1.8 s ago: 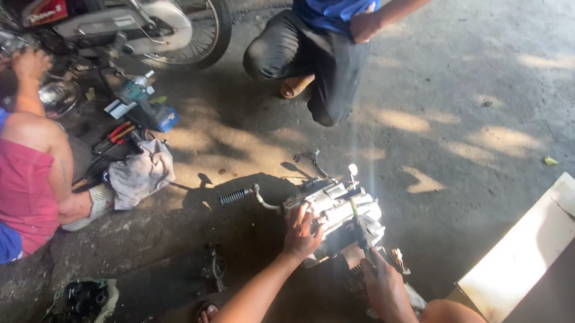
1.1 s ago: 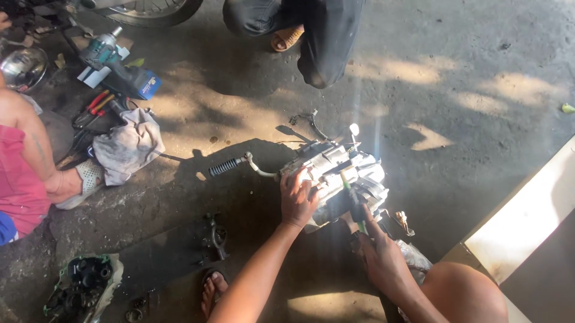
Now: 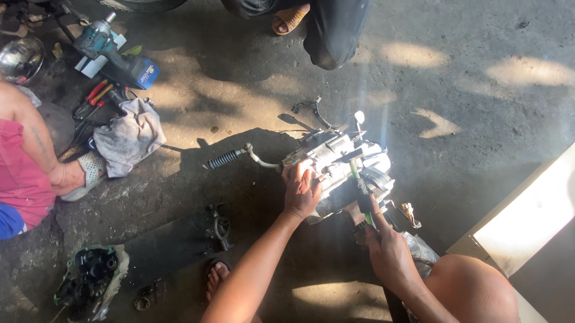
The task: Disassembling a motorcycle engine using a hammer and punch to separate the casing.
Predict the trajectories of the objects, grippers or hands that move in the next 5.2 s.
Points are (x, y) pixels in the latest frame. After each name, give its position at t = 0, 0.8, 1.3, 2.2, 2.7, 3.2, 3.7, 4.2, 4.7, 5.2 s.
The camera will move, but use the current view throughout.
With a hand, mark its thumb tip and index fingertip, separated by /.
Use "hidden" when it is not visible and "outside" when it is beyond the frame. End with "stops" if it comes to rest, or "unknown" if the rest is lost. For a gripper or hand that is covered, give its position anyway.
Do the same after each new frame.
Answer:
hammer with green and black handle: (367, 208) (359, 211) (358, 211) (354, 214) (363, 207) (358, 211) (360, 211) (359, 210) (354, 217) (354, 214)
right hand: (370, 234)/(370, 198) (368, 232)/(367, 199) (366, 234)/(364, 202) (361, 238)/(358, 204) (366, 235)/(365, 202) (365, 234)/(364, 203) (364, 237)/(363, 204) stops

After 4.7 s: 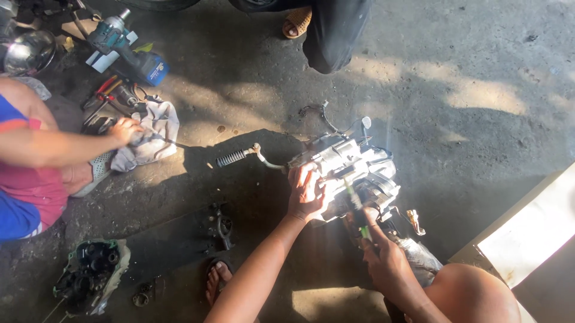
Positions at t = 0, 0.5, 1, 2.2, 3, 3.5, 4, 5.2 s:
hammer with green and black handle: (360, 220) (360, 218) (368, 211) (373, 217) (365, 220) (367, 221) (366, 219) (359, 219)
thin metal punch: hidden hidden (326, 176) (319, 192) (315, 184) (319, 185) hidden (316, 182)
left hand: (325, 187)/(321, 179) (325, 188)/(321, 177) (320, 184)/(316, 167) (324, 197)/(317, 190) (319, 190)/(316, 174) (323, 191)/(315, 181) (321, 190)/(312, 185) (320, 191)/(311, 186)
right hand: (369, 244)/(368, 211) (370, 244)/(366, 210) (371, 232)/(371, 202) (386, 237)/(382, 211) (375, 240)/(366, 211) (375, 241)/(371, 208) (373, 239)/(369, 206) (367, 240)/(360, 208)

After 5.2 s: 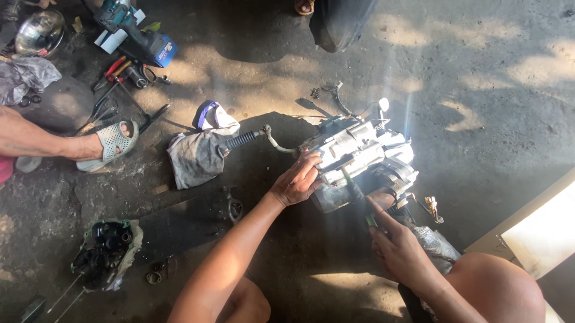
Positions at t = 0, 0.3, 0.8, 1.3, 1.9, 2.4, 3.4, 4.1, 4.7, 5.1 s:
hammer with green and black handle: (366, 210) (370, 206) (368, 206) (363, 212) (409, 191) (336, 207) (359, 206) (377, 191) (400, 128) (403, 121)
thin metal punch: (322, 172) (321, 170) (319, 169) (319, 170) (307, 165) (301, 206) (306, 216) (298, 224) (305, 133) (305, 133)
left hand: (326, 181)/(316, 175) (327, 181)/(314, 176) (320, 181)/(311, 175) (320, 183)/(309, 178) (302, 160)/(312, 160) (296, 206)/(280, 186) (302, 223)/(304, 212) (307, 228)/(307, 219) (290, 140)/(293, 141) (291, 139)/(295, 143)
right hand: (373, 232)/(367, 199) (374, 229)/(371, 194) (370, 229)/(368, 198) (370, 232)/(365, 199) (395, 206)/(389, 207) (323, 213)/(310, 228) (338, 219)/(337, 221) (355, 197)/(357, 205) (393, 132)/(394, 133) (399, 126)/(403, 128)

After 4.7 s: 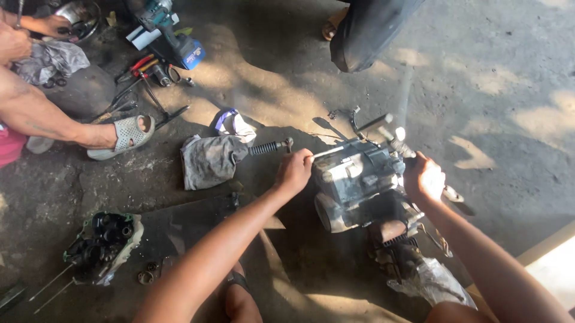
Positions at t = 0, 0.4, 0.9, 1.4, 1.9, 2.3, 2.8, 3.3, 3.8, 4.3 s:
hammer with green and black handle: (415, 161) (419, 155) (424, 153) (418, 153) (417, 151) (416, 149) (418, 151) stops
thin metal punch: (325, 153) (324, 152) (324, 154) (324, 153) (325, 153) (329, 146) (331, 148) (329, 148) (336, 146) (333, 145)
left hand: (310, 158)/(313, 158) (310, 157)/(312, 161) (313, 159)/(314, 164) (313, 157)/(314, 159) (318, 154)/(320, 154) (330, 147)/(327, 140) (328, 150)/(326, 147) (327, 151)/(327, 145) (331, 149)/(330, 149) (332, 147)/(328, 146)
right hand: (408, 163)/(409, 164) (415, 159)/(418, 161) (416, 154)/(419, 161) (411, 156)/(415, 162) stops

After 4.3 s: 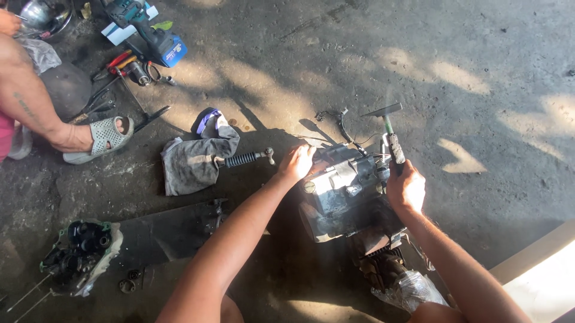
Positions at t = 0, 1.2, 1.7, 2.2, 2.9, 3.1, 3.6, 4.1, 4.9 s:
hammer with green and black handle: (399, 159) (402, 158) (404, 158) (403, 157) (406, 157) (405, 155) (420, 155) (416, 154) (416, 151)
thin metal punch: (316, 149) (315, 149) (317, 148) (317, 150) (305, 165) (302, 166) (322, 204) (322, 204) (340, 197)
left hand: (315, 150)/(311, 149) (320, 151)/(313, 151) (320, 150)/(313, 150) (317, 153)/(312, 152) (289, 166)/(287, 163) (285, 170)/(284, 163) (316, 208)/(313, 210) (316, 209)/(315, 209) (328, 217)/(321, 219)
right hand: (392, 164)/(396, 170) (396, 165)/(400, 170) (397, 166)/(402, 171) (396, 163)/(400, 168) (399, 164)/(403, 170) (399, 162)/(403, 168) (412, 162)/(413, 169) stops

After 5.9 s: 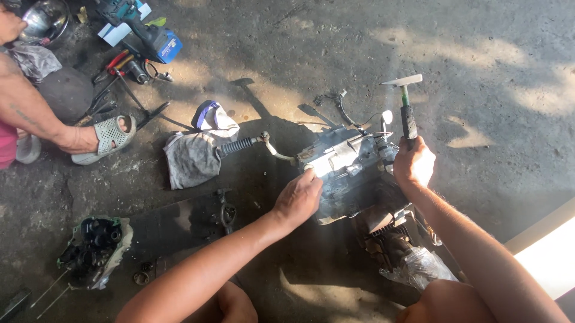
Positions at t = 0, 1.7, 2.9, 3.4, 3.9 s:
hammer with green and black handle: (411, 132) (406, 135) (407, 134) (407, 134) (425, 134)
thin metal punch: (325, 175) (345, 171) (340, 174) (346, 168) (344, 173)
left hand: (319, 190)/(316, 191) (337, 180)/(339, 172) (336, 185)/(334, 175) (341, 179)/(339, 170) (343, 183)/(339, 174)
right hand: (404, 140)/(405, 148) (401, 142)/(405, 150) (399, 143)/(403, 152) (401, 142)/(404, 151) (416, 145)/(414, 149)

